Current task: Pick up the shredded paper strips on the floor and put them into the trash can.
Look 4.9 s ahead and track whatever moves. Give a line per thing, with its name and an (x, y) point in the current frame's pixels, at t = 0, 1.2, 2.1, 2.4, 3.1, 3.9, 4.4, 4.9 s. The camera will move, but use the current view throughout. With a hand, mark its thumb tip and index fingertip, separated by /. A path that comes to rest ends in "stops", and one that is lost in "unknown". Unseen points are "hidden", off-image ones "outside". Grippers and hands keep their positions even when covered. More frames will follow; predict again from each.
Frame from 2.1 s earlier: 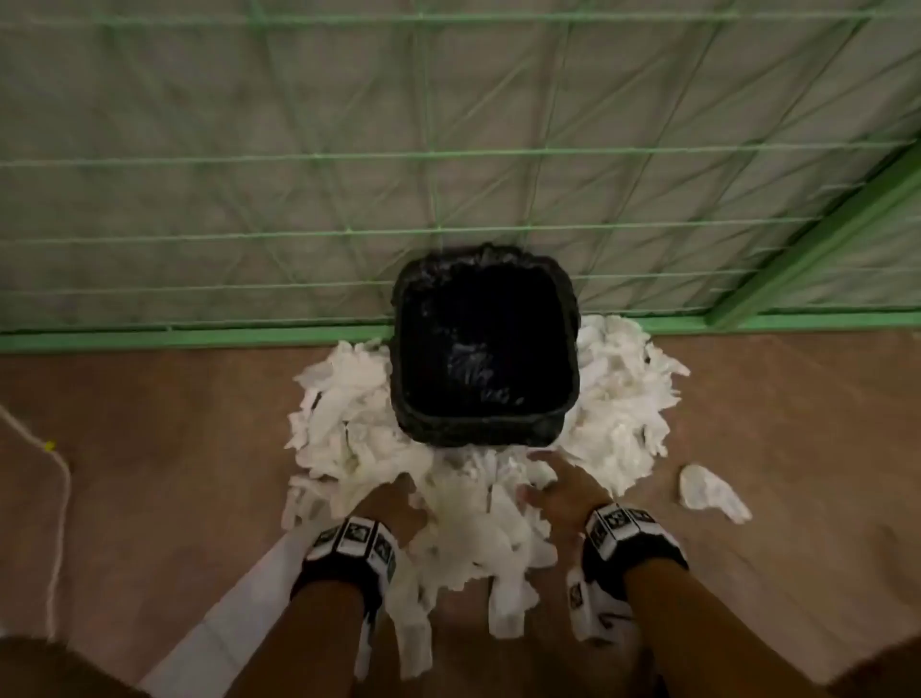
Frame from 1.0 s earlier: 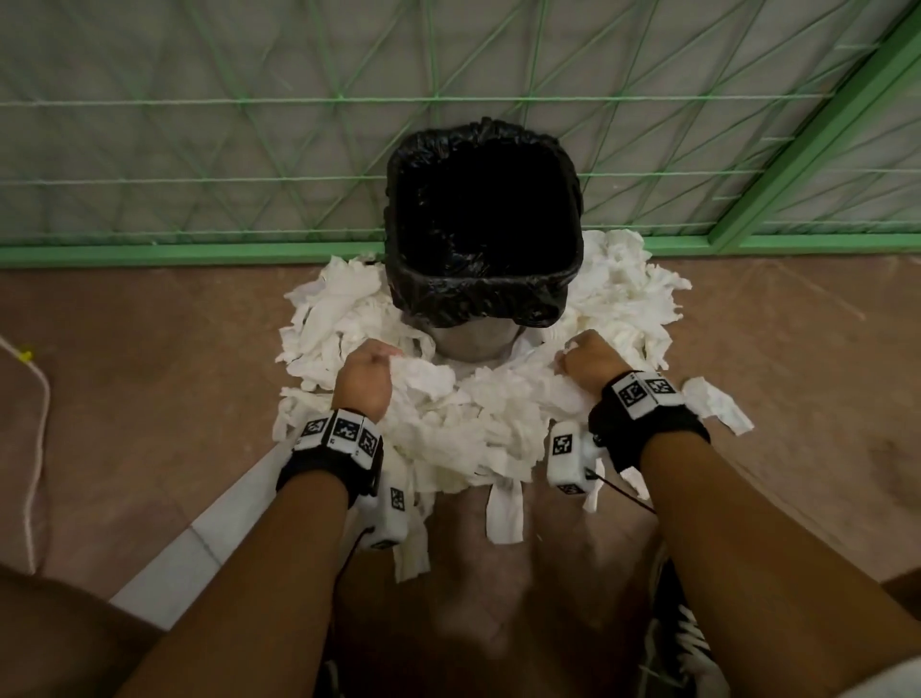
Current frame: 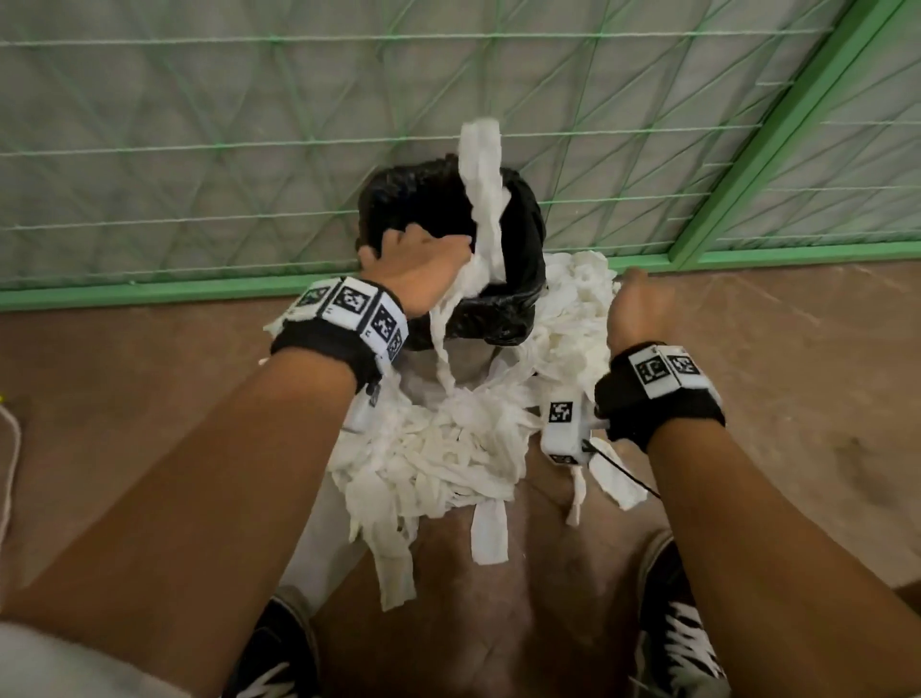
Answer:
bunch of white paper strips: (476, 252) (448, 271) (448, 271) (448, 271) hidden hidden hidden hidden
curved white paper scrap: (617, 475) (650, 401) (607, 306) (616, 149) (438, 273) stops
narrow white paper strip: hidden hidden hidden hidden hidden hidden (568, 333) (518, 291)
long white paper strip: hidden hidden hidden hidden hidden hidden (426, 421) (392, 370)
left hand: (458, 248)/(464, 237) (411, 263)/(400, 217) (359, 385)/(351, 405) (338, 375)/(342, 363) (389, 161)/(411, 168) (450, 512)/(437, 464) (426, 396)/(404, 436) (359, 343)/(374, 352)
right hand: (634, 275)/(625, 287) (598, 416)/(601, 410) (621, 247)/(624, 271) (657, 10)/(634, 27) (448, 138)/(425, 164) (511, 432)/(512, 414) (562, 298)/(564, 306) unknown

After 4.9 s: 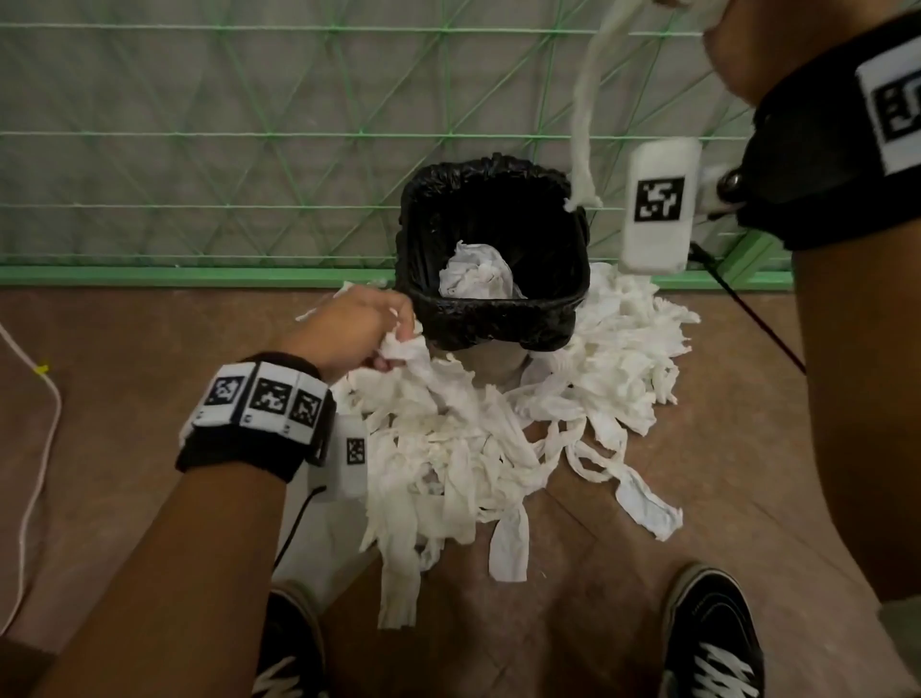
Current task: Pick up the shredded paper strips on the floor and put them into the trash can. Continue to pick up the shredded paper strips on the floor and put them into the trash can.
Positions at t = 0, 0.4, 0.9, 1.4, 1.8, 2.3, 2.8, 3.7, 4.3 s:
narrow white paper strip: (560, 296) (514, 249) hidden hidden hidden hidden hidden hidden hidden
long white paper strip: (424, 367) (437, 176) (433, 218) (450, 264) (450, 264) (450, 264) (450, 264) hidden hidden
twisted white paper strip: (648, 507) (648, 507) (648, 507) (594, 454) (555, 415) (609, 284) (602, 69) hidden hidden
bunch of white paper strips: hidden hidden hidden hidden (405, 439) (424, 405) (399, 387) (476, 271) (476, 271)
left hand: (394, 336)/(409, 346) (405, 95)/(398, 69) (511, 289)/(516, 306) (362, 292)/(362, 292) (421, 511)/(418, 458) (404, 353)/(392, 382) (352, 335)/(378, 320) (477, 171)/(454, 187) (412, 379)/(398, 377)

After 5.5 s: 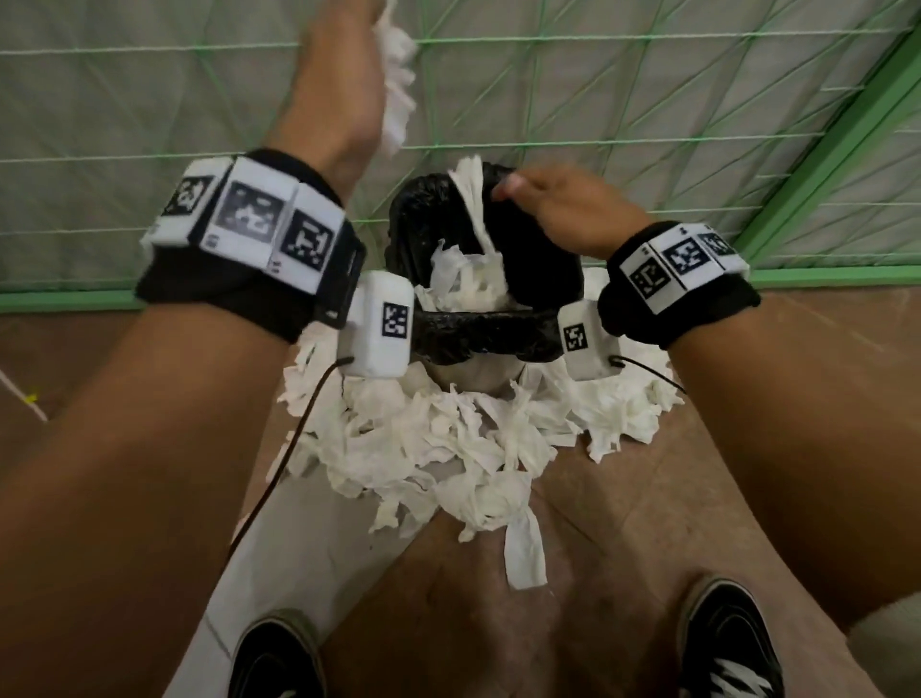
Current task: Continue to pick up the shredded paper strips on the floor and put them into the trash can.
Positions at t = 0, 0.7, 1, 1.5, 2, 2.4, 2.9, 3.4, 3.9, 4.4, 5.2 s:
narrow white paper strip: (469, 202) (474, 248) (474, 248) (474, 248) hidden hidden hidden hidden hidden hidden hidden
crumpled white paper wad: (394, 79) (466, 291) (466, 291) (466, 291) hidden hidden hidden hidden hidden hidden hidden
bunch of white paper strips: hidden (594, 388) (639, 298) (553, 277) (453, 252) (494, 262) hidden hidden hidden hidden hidden
bunch of long white paper strips: hidden hidden (381, 397) (363, 394) (339, 349) (435, 122) (457, 243) (456, 250) (456, 250) (456, 250) hidden
long white paper strip: hidden hidden hidden hidden hidden hidden (598, 393) (636, 291) (599, 86) (512, 260) (512, 260)
bunch of white paper strips: hidden hidden hidden hidden hidden hidden hidden hidden (348, 411) (365, 395) (459, 257)
left hand: (377, 11)/(403, 52) (367, 328)/(366, 324) (383, 411)/(379, 412) (335, 371)/(355, 362) (318, 290)/(320, 289) outside (516, 276)/(506, 296) (359, 323)/(339, 308) (342, 427)/(333, 419) (340, 346)/(338, 336) (471, 268)/(461, 266)
right hand: (512, 177)/(502, 202) (599, 359)/(598, 368) (655, 240)/(651, 257) unknown

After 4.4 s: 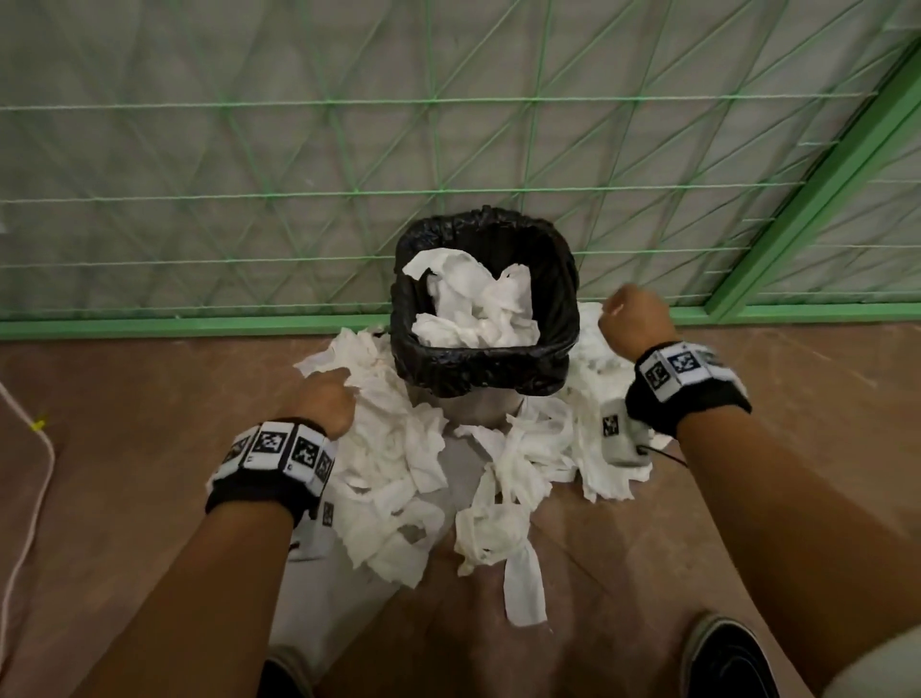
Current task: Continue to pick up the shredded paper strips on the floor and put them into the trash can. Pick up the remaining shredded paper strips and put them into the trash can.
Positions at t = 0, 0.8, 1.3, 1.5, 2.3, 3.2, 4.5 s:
bunch of white paper strips: (367, 425) (461, 293) (455, 308) hidden hidden hidden hidden
wide white paper strips: hidden (668, 275) (497, 224) (478, 301) (478, 301) (478, 301) hidden
bunch of white paper strips: hidden hidden hidden (388, 414) (383, 380) (367, 272) (466, 278)
small white paper scrap: hidden hidden hidden hidden (593, 385) (478, 212) hidden
left hand: (345, 377)/(344, 368) (472, 305)/(463, 302) (369, 355)/(367, 350) (405, 451)/(402, 415) (361, 346)/(372, 359) (354, 179)/(376, 187) (436, 458)/(416, 411)
right hand: (605, 313)/(609, 308) (731, 231)/(726, 235) (506, 176)/(519, 159) (522, 229)/(520, 215) (590, 392)/(596, 397) (522, 234)/(504, 219) (643, 51)/(667, 78)

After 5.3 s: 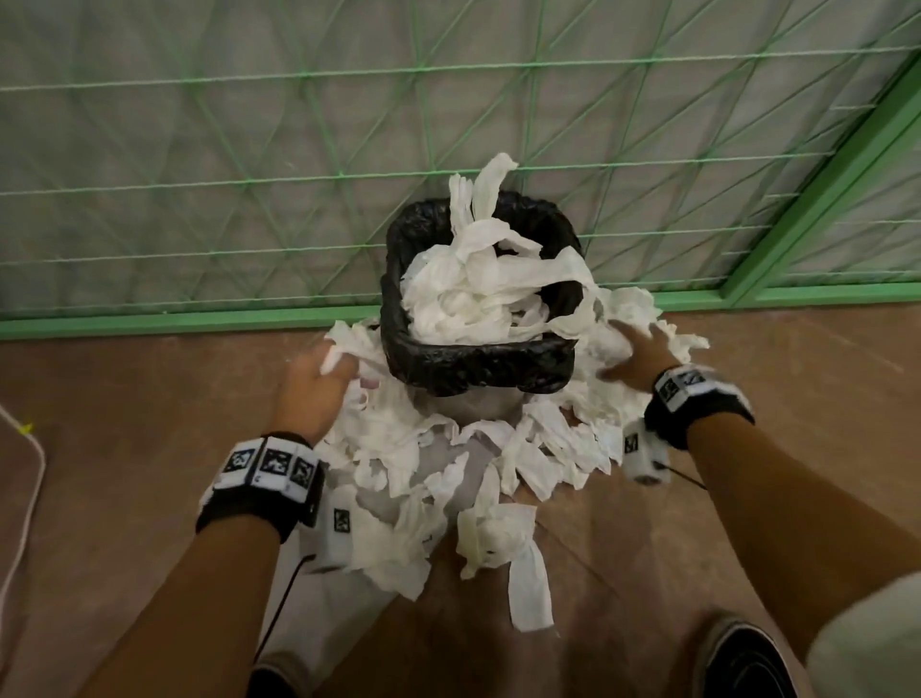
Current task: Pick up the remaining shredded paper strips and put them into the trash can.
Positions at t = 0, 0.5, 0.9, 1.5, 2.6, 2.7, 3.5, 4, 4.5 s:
crumpled white paper wad: (350, 353) (450, 202) (471, 285) (462, 306) hidden hidden hidden hidden hidden
crumpled white paper wad: (612, 338) (624, 316) (686, 46) hidden hidden hidden hidden hidden hidden
small white paper scrap: hidden hidden hidden (626, 331) (528, 217) hidden hidden hidden hidden
short white paper strip: hidden hidden hidden hidden hidden hidden (647, 329) (590, 72) hidden
wide white paper strips: hidden hidden hidden hidden hidden hidden (390, 412) (340, 351) (523, 158)
left hand: (358, 362)/(361, 363) (440, 189)/(455, 179) (470, 313)/(465, 321) (363, 392)/(356, 354) (297, 228)/(319, 232) (313, 135)/(335, 115) (398, 458)/(394, 432) (311, 329)/(292, 310) (443, 179)/(477, 131)
right hand: (595, 375)/(609, 327) (624, 307)/(635, 319) outside (610, 360)/(631, 312) (501, 137)/(510, 158) (552, 170)/(558, 187) (653, 296)/(655, 304) (616, 46)/(648, 12) (640, 177)/(651, 193)

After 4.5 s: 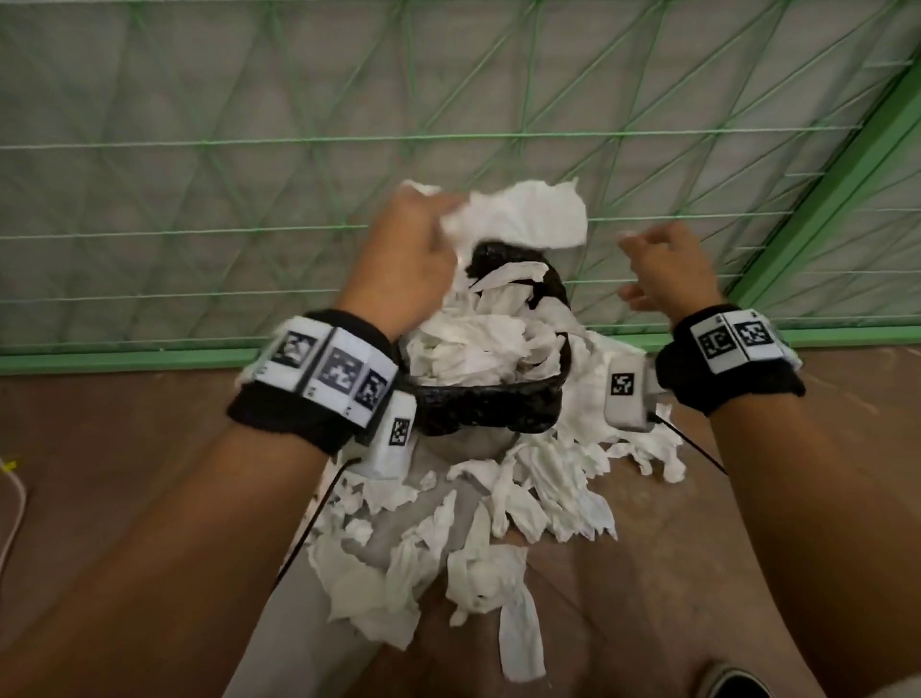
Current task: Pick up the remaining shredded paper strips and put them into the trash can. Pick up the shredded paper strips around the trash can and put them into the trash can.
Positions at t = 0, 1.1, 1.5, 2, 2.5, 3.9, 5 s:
wide white paper strips: (511, 219) (464, 311) hidden hidden hidden hidden hidden
bunch of white paper strips: hidden (653, 220) (458, 235) (460, 283) hidden hidden hidden
crumpled white paper strip: hidden hidden (314, 446) (307, 325) (480, 326) hidden hidden
bunch of white paper strips: hidden hidden hidden hidden (572, 466) (493, 295) hidden
crumpled white paper wad: hidden hidden hidden hidden hidden (363, 457) (439, 336)
long white paper strip: hidden hidden hidden hidden hidden (547, 474) (471, 273)
left hand: (439, 236)/(470, 195) (360, 503)/(352, 486) (357, 469)/(328, 473) (295, 252)/(303, 263) (462, 348)/(468, 351) (358, 452)/(370, 454) (376, 323)/(383, 296)
right hand: (618, 234)/(629, 248) (661, 181)/(658, 215) (465, 248)/(481, 262) (615, 348)/(618, 359) (572, 476)/(579, 460) (562, 488)/(549, 487) (509, 228)/(492, 242)

